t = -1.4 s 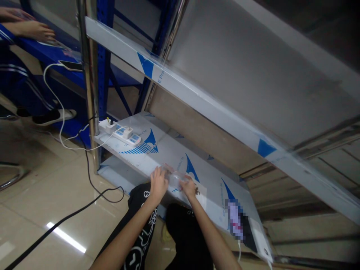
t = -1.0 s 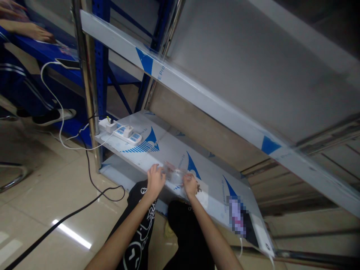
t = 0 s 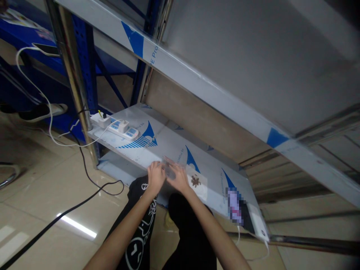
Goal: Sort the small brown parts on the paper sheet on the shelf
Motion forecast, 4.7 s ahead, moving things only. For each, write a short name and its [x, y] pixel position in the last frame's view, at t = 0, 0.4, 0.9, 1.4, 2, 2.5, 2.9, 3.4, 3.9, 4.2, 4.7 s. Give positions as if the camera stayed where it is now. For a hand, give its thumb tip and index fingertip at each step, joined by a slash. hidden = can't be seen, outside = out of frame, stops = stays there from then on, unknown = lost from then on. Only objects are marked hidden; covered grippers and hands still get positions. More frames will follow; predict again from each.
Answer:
small clear zip bag with brown parts: [168, 170] [165, 169] [165, 170] [167, 171] [184, 182] [194, 186] [194, 190] [193, 191] [191, 192] stops
left hand: [162, 169]/[165, 166] [163, 171]/[165, 168] [164, 172]/[165, 169] [164, 173]/[166, 169] [182, 178]/[184, 176] [194, 186]/[192, 184] [200, 186]/[199, 184] [201, 187]/[196, 190] [199, 188]/[193, 191] stops
right hand: [168, 177]/[169, 165] [168, 171]/[165, 168] [167, 173]/[166, 167] [170, 171]/[166, 168] [196, 181]/[193, 183] [203, 190]/[203, 186] [200, 191]/[199, 185] [201, 190]/[196, 187] [199, 191]/[194, 190] [198, 192]/[192, 190] [198, 189]/[193, 187]

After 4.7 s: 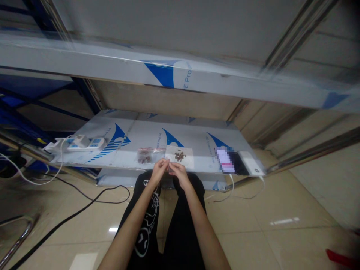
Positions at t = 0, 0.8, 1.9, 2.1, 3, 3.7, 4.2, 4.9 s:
left hand: [169, 161]/[168, 167] [169, 161]/[167, 167] [170, 161]/[167, 167] [171, 161]/[169, 166] [171, 164]/[172, 165] [173, 167]/[172, 171] [169, 170]/[169, 174] [167, 158]/[170, 160]
right hand: [170, 164]/[167, 165] [169, 164]/[167, 163] [170, 164]/[168, 163] [170, 164]/[168, 164] [173, 163]/[171, 163] [179, 162]/[177, 162] [178, 166]/[178, 159] [181, 159]/[177, 156]

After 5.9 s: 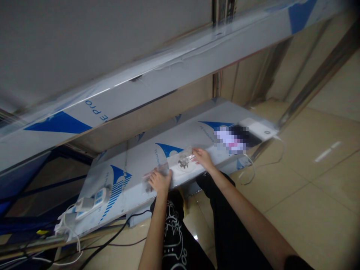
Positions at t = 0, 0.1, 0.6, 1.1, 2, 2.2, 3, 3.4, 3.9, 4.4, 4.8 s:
small clear zip bag with brown parts: [188, 159] [188, 159] [189, 159] [187, 158] [183, 179] [182, 178] [178, 181] stops
left hand: [170, 171]/[155, 170] [170, 170]/[156, 170] [161, 176]/[159, 173] [165, 177]/[168, 175] [182, 183]/[183, 179] [178, 181]/[181, 179] [171, 179]/[175, 181] [172, 179]/[176, 179] [175, 178]/[176, 177] [175, 179]/[176, 178] [178, 179]/[178, 178]
right hand: [193, 150]/[191, 149] [192, 152]/[191, 150] [192, 155]/[193, 150] [191, 154]/[192, 148] [186, 174]/[182, 171] [185, 167]/[182, 169] [183, 173]/[182, 174] [184, 173]/[184, 173] [182, 175]/[183, 175] [179, 177]/[181, 177] [180, 177]/[181, 177]

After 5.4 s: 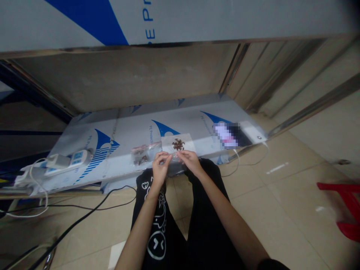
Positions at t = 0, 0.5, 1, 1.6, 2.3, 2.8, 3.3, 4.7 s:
small clear zip bag with brown parts: [174, 160] [174, 159] [174, 160] [174, 160] [167, 156] [155, 155] [151, 153] [148, 158]
left hand: [171, 157]/[171, 158] [169, 156]/[171, 156] [171, 157]/[171, 157] [172, 158]/[172, 158] [158, 154]/[157, 152] [143, 159]/[137, 155] [129, 166]/[125, 162] [135, 166]/[134, 161]
right hand: [178, 153]/[176, 154] [179, 152]/[177, 155] [178, 153]/[177, 155] [175, 156]/[175, 157] [173, 156]/[177, 154] [169, 151]/[168, 152] [157, 157]/[154, 148] [159, 156]/[155, 149]

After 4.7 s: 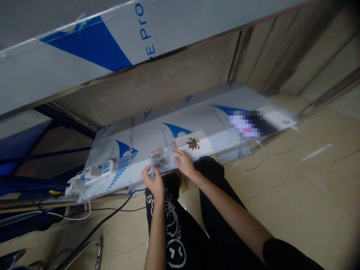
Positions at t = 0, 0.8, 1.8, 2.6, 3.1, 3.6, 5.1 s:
small clear zip bag with brown parts: [165, 161] [170, 159] [171, 160] [184, 165] [192, 167] [191, 171] [195, 166]
left hand: [156, 169]/[153, 166] [162, 167]/[164, 160] [159, 165]/[157, 160] [184, 168]/[184, 169] [191, 165]/[193, 172] [188, 165]/[192, 171] [192, 167]/[194, 170]
right hand: [175, 157]/[171, 151] [175, 159]/[175, 149] [184, 158]/[182, 154] [187, 161]/[186, 161] [193, 163]/[190, 166] [190, 171]/[188, 166] [202, 163]/[201, 164]

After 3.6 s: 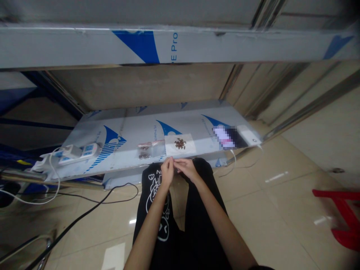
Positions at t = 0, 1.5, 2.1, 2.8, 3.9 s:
small clear zip bag with brown parts: [174, 164] [179, 161] [179, 164] [175, 163] [190, 145]
left hand: [173, 158]/[175, 165] [176, 162]/[177, 165] [177, 165]/[178, 168] [167, 158]/[171, 164] [170, 158]/[173, 159]
right hand: [174, 163]/[173, 160] [185, 159]/[184, 160] [183, 164]/[180, 157] [181, 157]/[177, 156] [190, 140]/[198, 136]

